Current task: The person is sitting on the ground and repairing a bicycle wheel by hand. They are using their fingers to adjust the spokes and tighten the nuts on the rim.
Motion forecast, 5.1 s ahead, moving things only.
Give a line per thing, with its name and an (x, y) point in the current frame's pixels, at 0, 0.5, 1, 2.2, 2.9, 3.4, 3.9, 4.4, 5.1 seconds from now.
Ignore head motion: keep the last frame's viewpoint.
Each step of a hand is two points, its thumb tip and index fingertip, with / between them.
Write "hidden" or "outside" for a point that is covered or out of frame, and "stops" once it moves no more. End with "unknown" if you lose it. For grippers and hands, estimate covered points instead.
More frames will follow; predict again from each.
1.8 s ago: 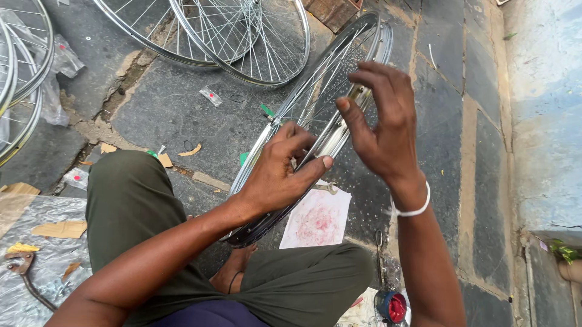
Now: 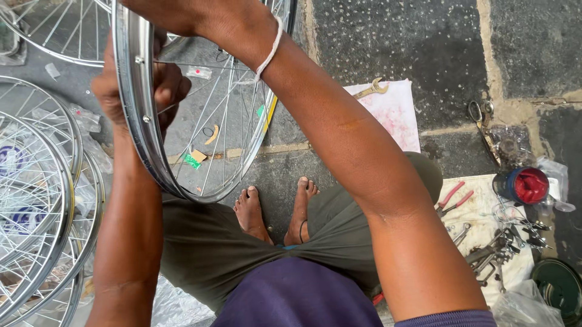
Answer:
chrome spoked bicycle wheel: (209, 64) (215, 57) (208, 51) (194, 57) (202, 49) (191, 55) (163, 71) (148, 86) (176, 69)
small metal spoke nipple: hidden hidden hidden hidden hidden (300, 29) (185, 108) (155, 118) (118, 129)
left hand: (128, 59)/(152, 58) (148, 66)/(157, 49) (126, 86)/(122, 52) (213, 149)/(187, 119) (215, 137)/(194, 102) (235, 134)/(213, 88) (227, 123)/(207, 85) (107, 112)/(99, 75) (94, 130)/(86, 91)

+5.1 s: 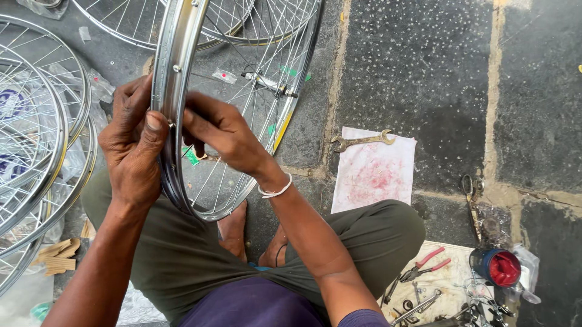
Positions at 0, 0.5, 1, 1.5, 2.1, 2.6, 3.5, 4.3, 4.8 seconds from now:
chrome spoked bicycle wheel: (241, 84) (251, 85) (259, 86) (258, 84) (273, 77) (283, 76) (253, 70) (273, 82) (250, 94)
small metal spoke nipple: hidden hidden hidden hidden hidden hidden hidden (293, 124) (277, 130)
left hand: (155, 122)/(156, 83) (156, 115)/(161, 80) (161, 117)/(166, 81) (162, 123)/(163, 85) (245, 175)/(236, 122) (258, 167)/(254, 120) (257, 161)/(237, 134) (301, 153)/(295, 127) (299, 158)/(286, 133)
right hand: (187, 128)/(172, 104) (185, 120)/(168, 103) (192, 110)/(171, 107) (197, 126)/(186, 102) (273, 143)/(273, 130) (279, 129)/(276, 120) (378, 162)/(386, 162) (307, 123)/(310, 88) (286, 140)/(287, 109)

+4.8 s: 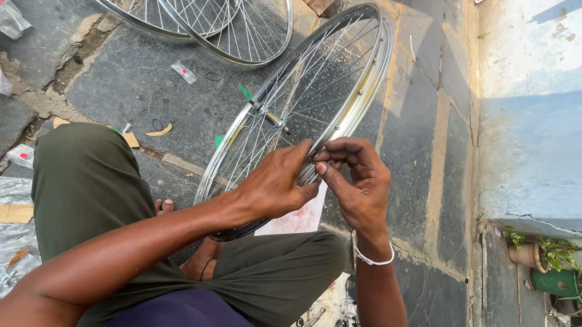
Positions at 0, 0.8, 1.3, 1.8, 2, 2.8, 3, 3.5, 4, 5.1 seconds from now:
chrome spoked bicycle wheel: (291, 120) (287, 116) (296, 124) (306, 128) (307, 129) (302, 127) (306, 129) (309, 127) (308, 126) (298, 94)
small metal spoke nipple: (314, 159) (278, 150) (254, 144) (254, 135) (252, 137) (246, 133) (254, 136) (257, 135) (255, 134) hidden
left hand: (316, 185)/(309, 162) (277, 143)/(279, 112) (266, 138)/(272, 111) (264, 132)/(265, 103) (261, 131)/(262, 103) (259, 129)/(256, 102) (261, 132)/(260, 103) (260, 132)/(258, 104) (266, 132)/(262, 104) (301, 159)/(291, 118)
right hand: (318, 169)/(330, 146) (273, 151)/(265, 132) (259, 144)/(248, 120) (259, 140)/(246, 113) (256, 146)/(250, 123) (259, 135)/(236, 120) (268, 145)/(246, 126) (263, 130)/(244, 130) (263, 144)/(257, 116) (290, 197)/(294, 201)

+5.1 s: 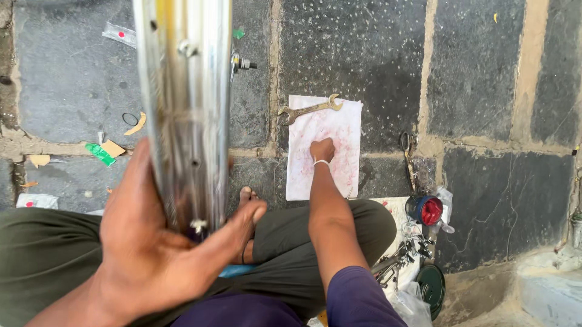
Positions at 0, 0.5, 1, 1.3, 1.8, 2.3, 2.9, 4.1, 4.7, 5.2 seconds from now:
chrome spoked bicycle wheel: (193, 86) (229, 67) (218, 123) (203, 129) (163, 125) (192, 126) (199, 142) (178, 167) stops
small metal spoke nipple: hidden hidden (266, 206) (257, 211) (169, 209) (86, 207) (128, 189) (31, 314) hidden hidden
left hand: (251, 208)/(201, 145) (258, 199)/(240, 147) (287, 231)/(272, 166) (285, 235)/(269, 175) (173, 199)/(179, 173) (55, 241)/(42, 190) (105, 214)/(109, 157) outside (19, 302)/outside (2, 314)/outside
right hand: (317, 140)/(324, 142) (358, 66)/(355, 61) (283, 209)/(285, 172) (269, 215)/(265, 178) (247, 158)/(243, 135) (115, 198)/(77, 170) (153, 190)/(118, 154) outside/(31, 301) (86, 254)/(83, 242) (57, 283)/(44, 275)

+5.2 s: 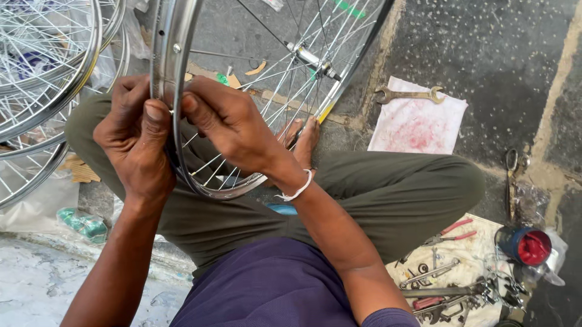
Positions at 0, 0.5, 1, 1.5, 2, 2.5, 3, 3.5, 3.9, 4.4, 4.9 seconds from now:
chrome spoked bicycle wheel: (286, 55) (293, 66) (300, 110) (338, 87) (297, 62) (285, 58) (287, 62) (303, 56) (335, 63) (306, 36) (284, 69)
left hand: (157, 109)/(162, 85) (204, 117)/(209, 98) (260, 152)/(264, 131) (253, 173)/(252, 142) (221, 152)/(231, 135) (188, 132)/(194, 96) (246, 102)/(216, 55) (251, 171)/(221, 136) (267, 187)/(237, 152) (263, 171)/(228, 151) (244, 151)/(218, 150)
right hand: (186, 116)/(181, 105) (256, 138)/(263, 95) (410, 202)/(419, 200) (367, 171)/(380, 167) (379, 201)/(393, 199) (380, 231)/(398, 222) (368, 227)/(379, 224) (365, 217)/(375, 217) (365, 211)/(374, 213) (367, 207)/(375, 211) (365, 216)/(372, 222)

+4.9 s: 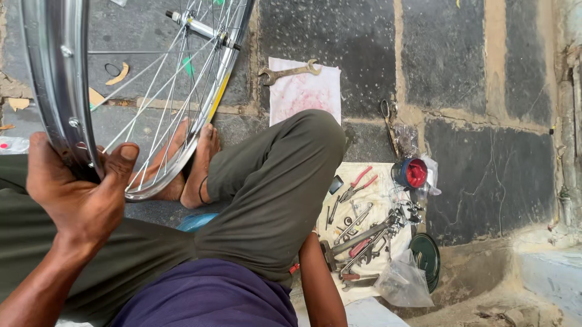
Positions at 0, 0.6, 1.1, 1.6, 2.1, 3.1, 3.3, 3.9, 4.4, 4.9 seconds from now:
chrome spoked bicycle wheel: (155, 45) (160, 35) (106, 4) outside outside (150, 14) (149, 18) (139, 19) (134, 21) (133, 15)
round metal spoke key: hidden hidden (430, 102) (93, 103) (58, 99) (79, 85) (24, 110) (20, 116) (10, 120) outside
left hand: (131, 147)/(95, 153) (116, 159)/(84, 167) (107, 134)/(46, 114) (1, 132)/outside outside outside outside outside outside outside
right hand: (280, 188)/(287, 192) (363, 177)/(365, 187) (410, 109)/(406, 120) (86, 128)/(99, 80) (81, 129)/(80, 102) (85, 123)/(80, 83) (56, 131)/(40, 99) (42, 137)/(18, 87) (42, 141)/(12, 86) (35, 154)/(21, 124)

